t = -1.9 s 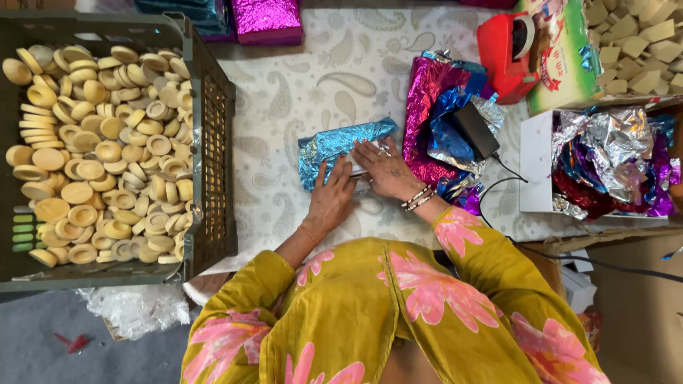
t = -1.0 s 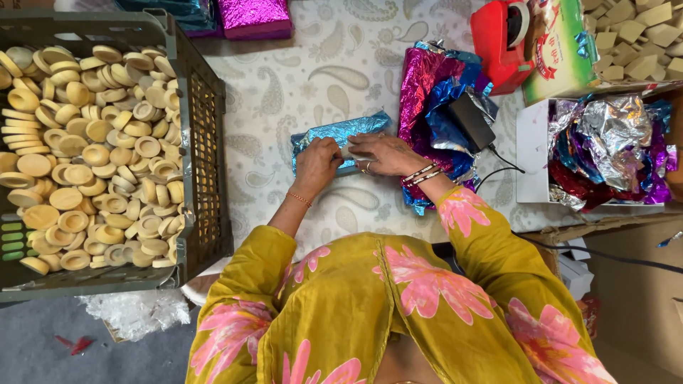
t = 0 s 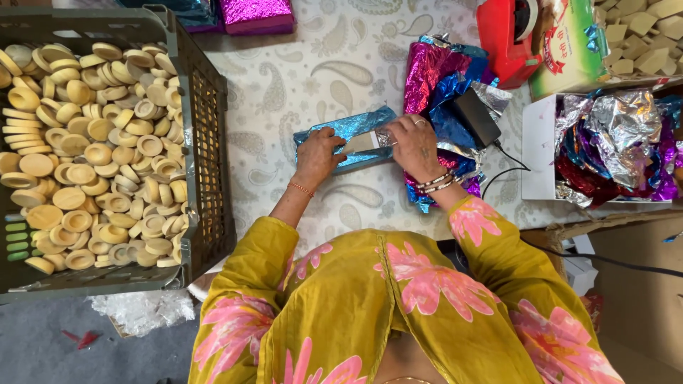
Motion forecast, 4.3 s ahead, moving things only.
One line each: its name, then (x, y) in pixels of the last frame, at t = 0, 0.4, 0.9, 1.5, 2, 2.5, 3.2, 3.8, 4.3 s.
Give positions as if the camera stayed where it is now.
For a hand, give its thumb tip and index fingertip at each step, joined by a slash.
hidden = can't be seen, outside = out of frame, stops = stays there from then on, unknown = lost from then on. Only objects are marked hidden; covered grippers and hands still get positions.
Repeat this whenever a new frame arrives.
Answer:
shiny blue foil wrapping sheet: (345, 141) (342, 141) (342, 144) (344, 145) (339, 145) (341, 146) (342, 151) stops
small flat cardboard box: (348, 145) (346, 149) (345, 154) (345, 154) (346, 149) (347, 151) (347, 157) (345, 159) (344, 152)
left hand: (344, 161)/(344, 144) (344, 159)/(343, 146) (316, 166)/(310, 159) (300, 130)/(287, 113) (351, 168)/(344, 144) (349, 163)/(345, 150) (347, 155)/(346, 141) (340, 149)/(338, 138) (346, 205)/(348, 195)
right hand: (396, 143)/(392, 135) (355, 164)/(343, 137) (358, 164)/(346, 137) (356, 165)/(346, 139) (367, 147)/(357, 134) (369, 148)/(363, 135) (361, 163)/(358, 149) (353, 176)/(349, 147) (352, 173)/(350, 146)

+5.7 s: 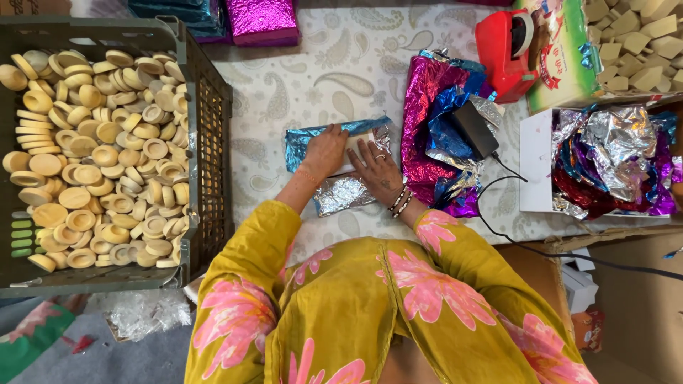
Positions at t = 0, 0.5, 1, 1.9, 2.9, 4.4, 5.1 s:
shiny blue foil wrapping sheet: (340, 163) (341, 163) (342, 161) (341, 149) stops
left hand: (342, 150)/(343, 133) (344, 174)/(345, 139) (345, 174)/(345, 139) (347, 172)/(346, 142) (339, 163)/(346, 142) (345, 183)/(346, 142) (344, 178)/(345, 144)
right hand: (351, 175)/(350, 148) (353, 174)/(352, 147) (368, 206)/(356, 188) (361, 156)/(363, 153) (394, 146)/(393, 145) (364, 180)/(368, 149) (373, 168)/(374, 160)

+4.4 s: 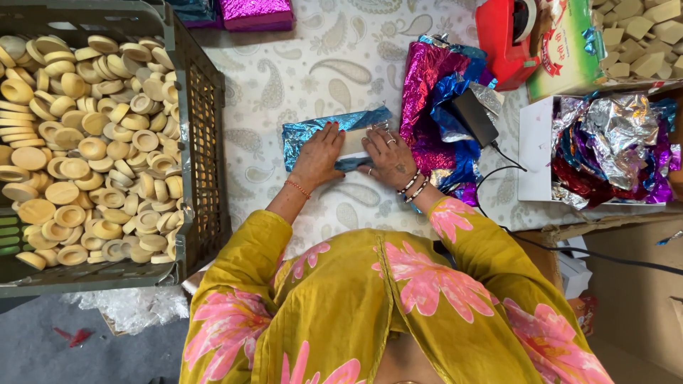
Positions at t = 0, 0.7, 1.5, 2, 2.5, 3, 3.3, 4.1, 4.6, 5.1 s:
left hand: (340, 175)/(342, 133) (340, 170)/(341, 134) (338, 155)/(341, 140) (326, 176)/(318, 150) (311, 157)/(307, 159) (345, 156)/(336, 129) (344, 156)/(340, 139) (338, 151)/(347, 134) (348, 154)/(346, 139) (349, 153)/(350, 121)
right hand: (361, 172)/(365, 140) (369, 160)/(371, 151) (368, 152)/(341, 125) (372, 155)/(344, 134) (369, 154)/(342, 134) (371, 152)/(345, 136) (372, 155)/(348, 137) (364, 156)/(350, 133) (379, 125)/(375, 112) (364, 151)/(362, 130)

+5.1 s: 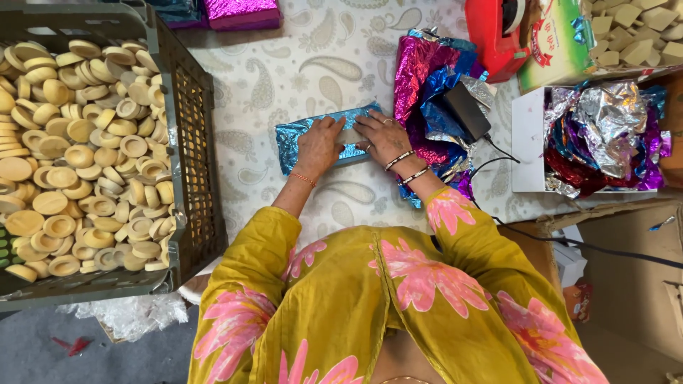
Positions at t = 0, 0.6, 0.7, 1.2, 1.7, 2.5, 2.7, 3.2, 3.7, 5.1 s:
shiny blue foil wrapping sheet: (330, 138) (335, 139) (335, 138) (344, 142) stops
small flat cardboard box: (337, 139) (343, 138) (343, 136) (352, 141) stops
left hand: (343, 150)/(343, 118) (346, 149)/(348, 128) (345, 149)/(348, 128) (354, 152)/(357, 131) (350, 154)/(350, 133) stops
right hand: (358, 147)/(356, 126) (461, 112)/(465, 105) (486, 109)/(489, 105) (484, 113)/(486, 107) (536, 92)/(537, 90) (546, 55)/(549, 51) (546, 49)/(549, 48) (512, 67)/(539, 64) (533, 49)/(535, 51) (535, 47)/(534, 51)

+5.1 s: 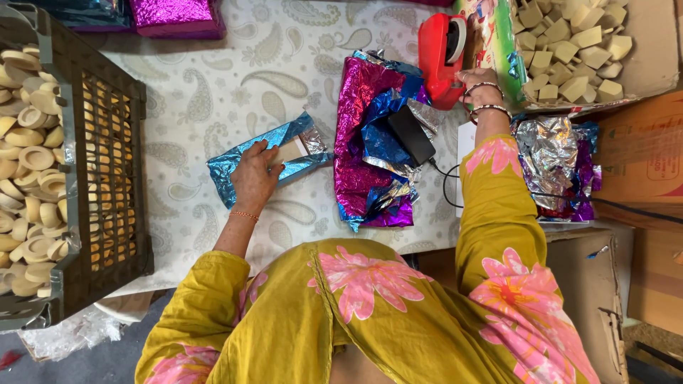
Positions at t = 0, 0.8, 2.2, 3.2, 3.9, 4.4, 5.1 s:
left hand: (282, 169)/(276, 147) (281, 167)/(275, 147) (281, 165)/(274, 146) (280, 166)/(272, 146) (278, 165)/(270, 148) (279, 165)/(271, 148) (276, 165)/(254, 136)
right hand: (458, 72)/(458, 75) (456, 89)/(460, 85) (454, 86)/(454, 91) (441, 80)/(439, 86) (282, 139)/(294, 143) (284, 145)/(305, 148) (285, 169)/(269, 147)

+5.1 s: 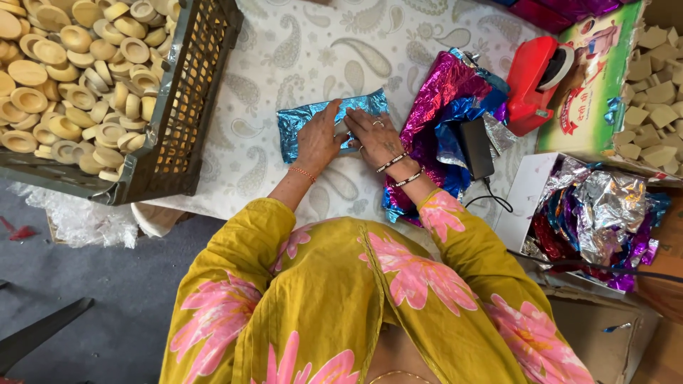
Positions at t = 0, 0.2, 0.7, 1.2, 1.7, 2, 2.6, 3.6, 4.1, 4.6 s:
left hand: (346, 137)/(339, 102) (341, 143)/(336, 107) (328, 146)/(325, 128) (328, 145)/(326, 136) (332, 147)/(332, 138) (332, 147)/(332, 135) (331, 147)/(330, 135) stops
right hand: (352, 144)/(346, 118) (352, 144)/(346, 119) (349, 147)/(345, 121) (356, 139)/(352, 121) (554, 113)/(552, 112) (562, 123)/(562, 122) (549, 110)/(548, 112) (536, 125)/(536, 127) (523, 126)/(524, 126) (339, 124)/(339, 120)

